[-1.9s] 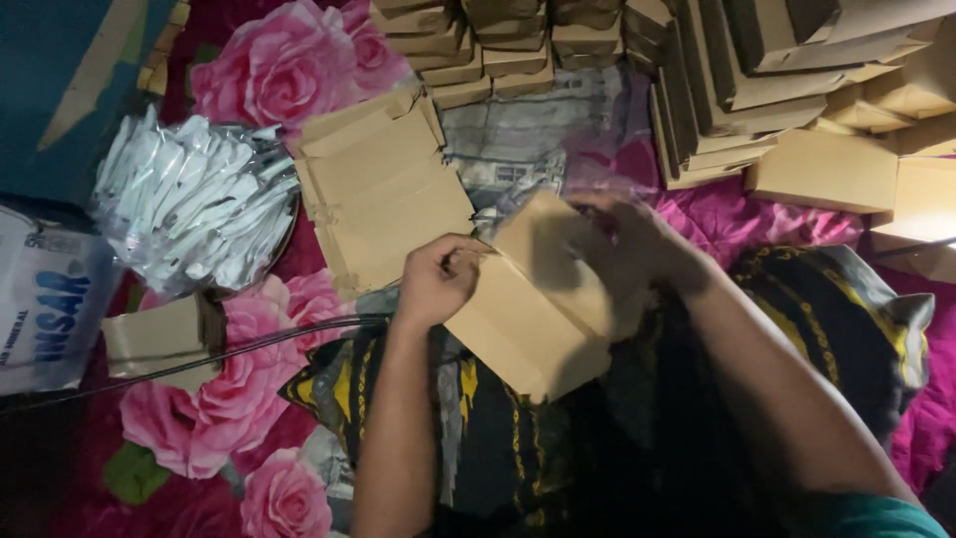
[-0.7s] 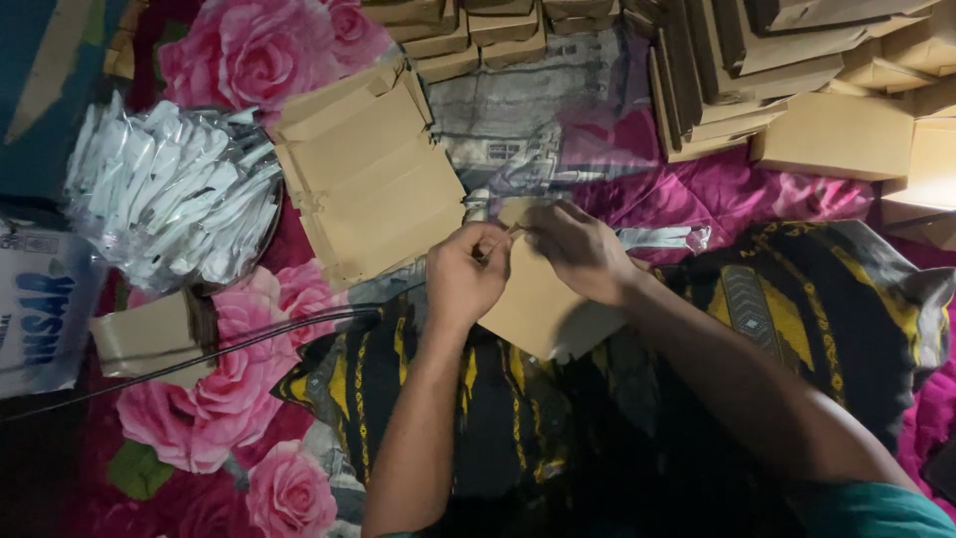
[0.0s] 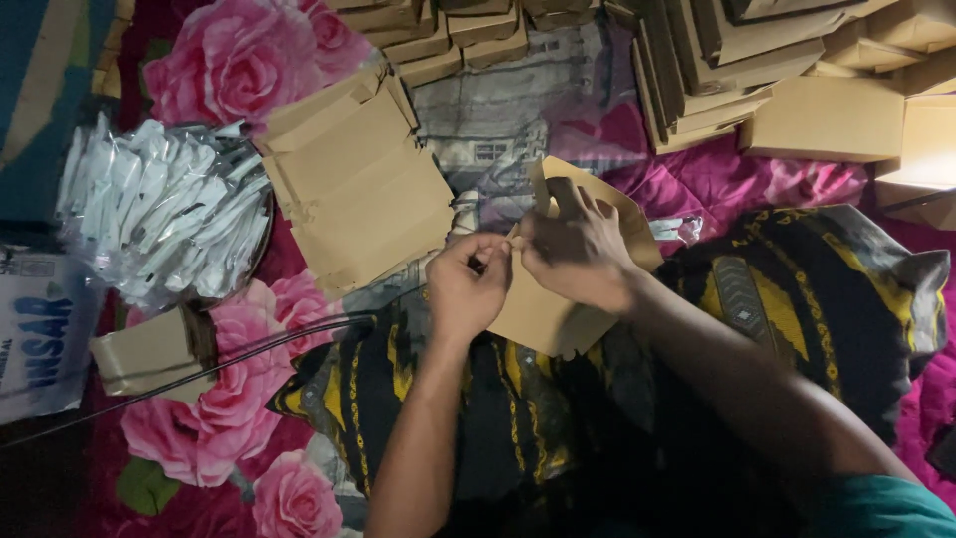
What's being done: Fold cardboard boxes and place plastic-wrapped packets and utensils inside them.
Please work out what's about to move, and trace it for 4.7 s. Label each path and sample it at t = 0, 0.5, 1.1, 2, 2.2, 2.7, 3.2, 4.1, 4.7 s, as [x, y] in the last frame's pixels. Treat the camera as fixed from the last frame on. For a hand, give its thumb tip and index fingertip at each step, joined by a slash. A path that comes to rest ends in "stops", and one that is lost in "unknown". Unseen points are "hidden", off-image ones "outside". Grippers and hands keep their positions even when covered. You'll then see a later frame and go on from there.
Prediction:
kraft clamshell food box: [568, 262] [567, 258] [555, 271] [526, 251] [505, 267] [520, 291] [530, 295] stops
left hand: [501, 251]/[504, 245] [512, 250]/[512, 243] [511, 248]/[523, 251] [481, 241]/[445, 195] [442, 230]/[428, 205] [459, 229]/[472, 216] [495, 239]/[497, 234] [494, 241]/[488, 244] [494, 234]/[497, 229]
right hand: [524, 240]/[536, 234] [529, 237]/[533, 236] [529, 231]/[537, 237] [569, 187]/[558, 189] [567, 197]/[565, 199] [524, 219]/[526, 211] [524, 227]/[515, 222] [516, 228]/[521, 237] [515, 238]/[509, 227]

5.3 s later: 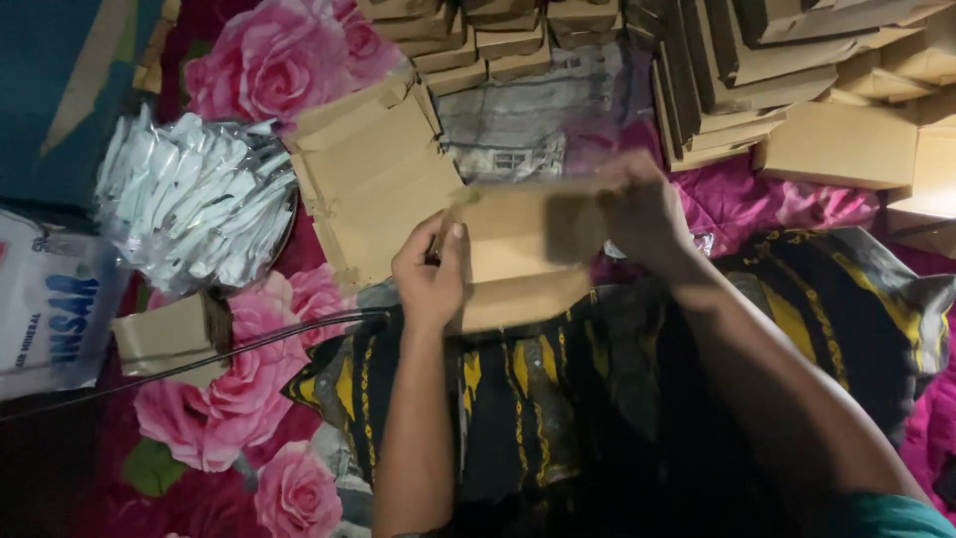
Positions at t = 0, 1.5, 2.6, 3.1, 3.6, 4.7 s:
kraft clamshell food box: [526, 251] [544, 270] [556, 282] [558, 282] [563, 279] [548, 308]
left hand: [454, 230]/[453, 215] [476, 236]/[478, 220] [513, 236]/[532, 226] [522, 243]/[524, 239] [535, 262]/[510, 215] [531, 247]/[527, 250]
right hand: [601, 195]/[608, 176] [564, 227]/[546, 207] [550, 230]/[548, 227] [557, 227]/[565, 220] [575, 214]/[561, 202] [565, 236]/[553, 234]

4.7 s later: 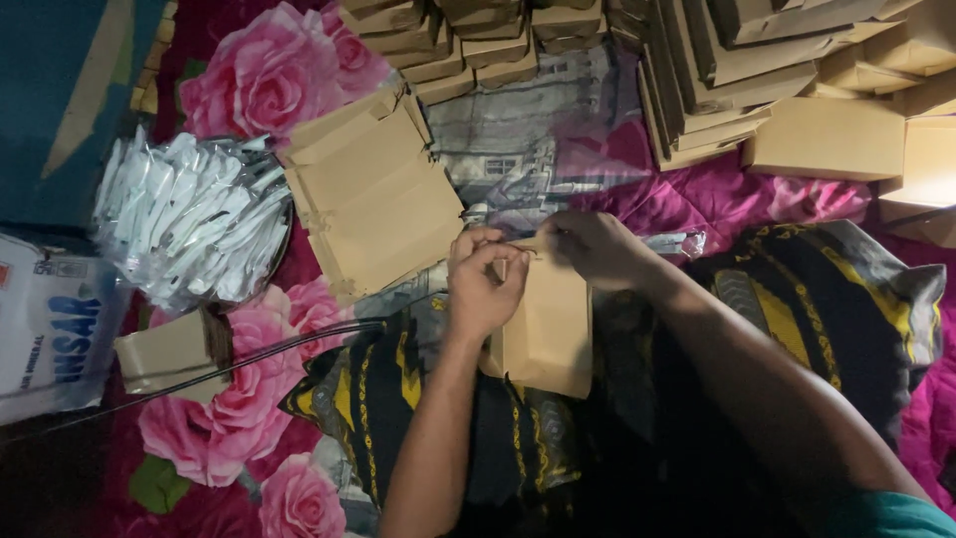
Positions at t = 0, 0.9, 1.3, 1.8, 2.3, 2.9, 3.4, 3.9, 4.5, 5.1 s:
kraft clamshell food box: [541, 314] [541, 315] [549, 268] [534, 239] [555, 233] [540, 246] [554, 244] [555, 245] [545, 251] [540, 252]
glossy paper liner sheet: hidden hidden hidden hidden hidden [113, 378] [124, 359] [125, 363] [21, 450] [18, 482]
left hand: [521, 254]/[517, 257] [519, 255]/[517, 241] [469, 230]/[476, 229] [465, 239]/[462, 234] [519, 284]/[509, 278] [309, 376]/[298, 408] [209, 345]/[187, 337] [205, 368]/[212, 387] [101, 436]/[82, 427] [84, 502]/[76, 511]
right hand: [556, 242]/[543, 239] [555, 247]/[540, 246] [549, 234]/[544, 178] [589, 173]/[578, 193] [598, 237]/[609, 218] [568, 254]/[568, 236] [576, 261]/[583, 245] [573, 265]/[586, 250] [568, 272]/[574, 246] [564, 259]/[554, 238]

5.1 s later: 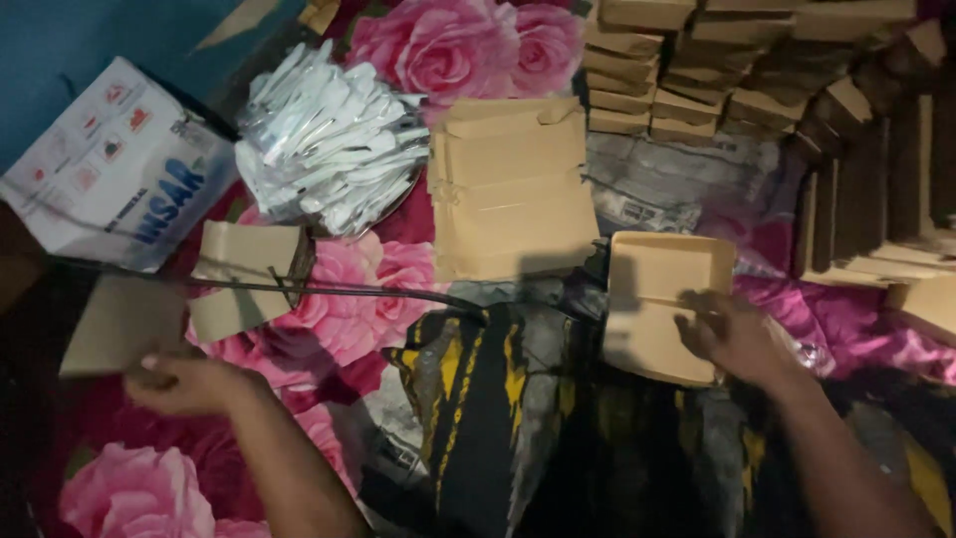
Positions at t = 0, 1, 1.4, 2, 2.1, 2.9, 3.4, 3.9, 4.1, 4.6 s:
kraft clamshell food box: [668, 306] [662, 303] [660, 304] [655, 304] [655, 304] [642, 316] stops
glossy paper liner sheet: [126, 323] [672, 268] [678, 268] [664, 268] [662, 268] [641, 284] [640, 282] [639, 278] [620, 280] [628, 290]
tall stack of folded kraft boxes: [889, 194] [889, 194] [889, 194] [889, 194] [889, 194] [889, 194] [889, 194] [889, 194] [889, 194] [944, 192]
left hand: [146, 366]/[133, 372] [624, 267]/[614, 233] [633, 267]/[644, 251] [620, 285]/[609, 280] [614, 283]/[606, 276] [662, 329]/[638, 291] [653, 336]/[636, 304] [644, 332]/[648, 295] [705, 302]/[696, 262] [841, 271]/[834, 227]
right hand: [694, 323]/[686, 299] [709, 276]/[705, 258] [723, 261]/[726, 239] [714, 267]/[733, 239] [721, 280]/[729, 268] [677, 308]/[669, 296] [663, 316]/[671, 297] [667, 319]/[679, 290] [868, 284]/[865, 291] outside/[936, 242]

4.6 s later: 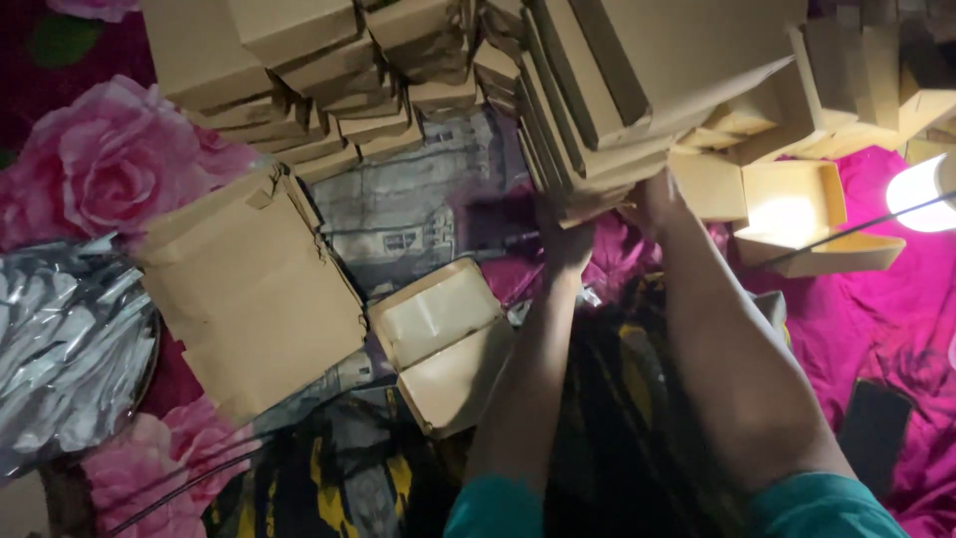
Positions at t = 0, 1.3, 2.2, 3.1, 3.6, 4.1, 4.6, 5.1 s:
tall stack of folded kraft boxes: [627, 93] [394, 169] [157, 147] [196, 158] [122, 157] stops
left hand: [589, 202]/[564, 168] [315, 280]/[365, 265] [86, 183]/[127, 176] [110, 159]/[133, 139] [112, 325]/[114, 313] [394, 380]/[402, 348] [452, 360]/[431, 338] [452, 367]/[425, 343]
right hand: [644, 139]/[634, 148] [454, 220]/[449, 226] [235, 100]/[250, 133] [256, 108]/[251, 127] [286, 306]/[278, 284] [519, 303]/[503, 285] [492, 329]/[491, 322] [484, 325]/[484, 303]

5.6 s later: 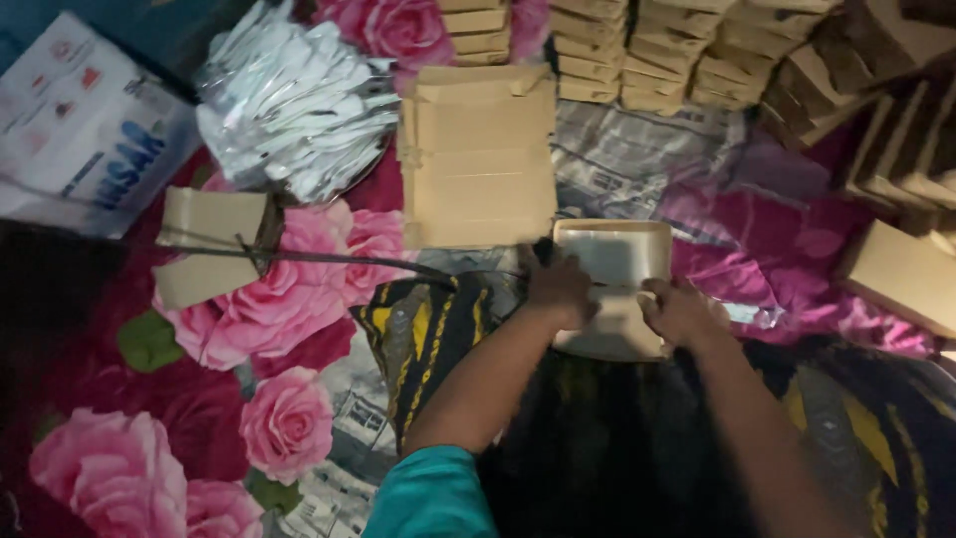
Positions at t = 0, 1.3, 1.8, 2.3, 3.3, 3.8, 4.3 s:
kraft clamshell food box: [611, 288] [615, 291] [615, 289] [615, 281] [611, 295] [598, 276] [666, 285]
glossy paper liner sheet: [615, 259] [611, 256] [612, 255] [609, 253] [613, 264] [600, 246] [666, 262]
plastic-wrapped white utensils: hidden [258, 112] [182, 169] [274, 428] hidden hidden hidden
left hand: [602, 303]/[590, 285] [272, 142]/[266, 117] [191, 222]/[181, 222] [290, 464]/[245, 432] unknown
right hand: [641, 299]/[644, 286] [649, 287]/[653, 273] [669, 300]/[652, 281] [647, 304]/[651, 287] [656, 350]/[652, 345] [644, 293]/[637, 291] [551, 360]/[556, 270]

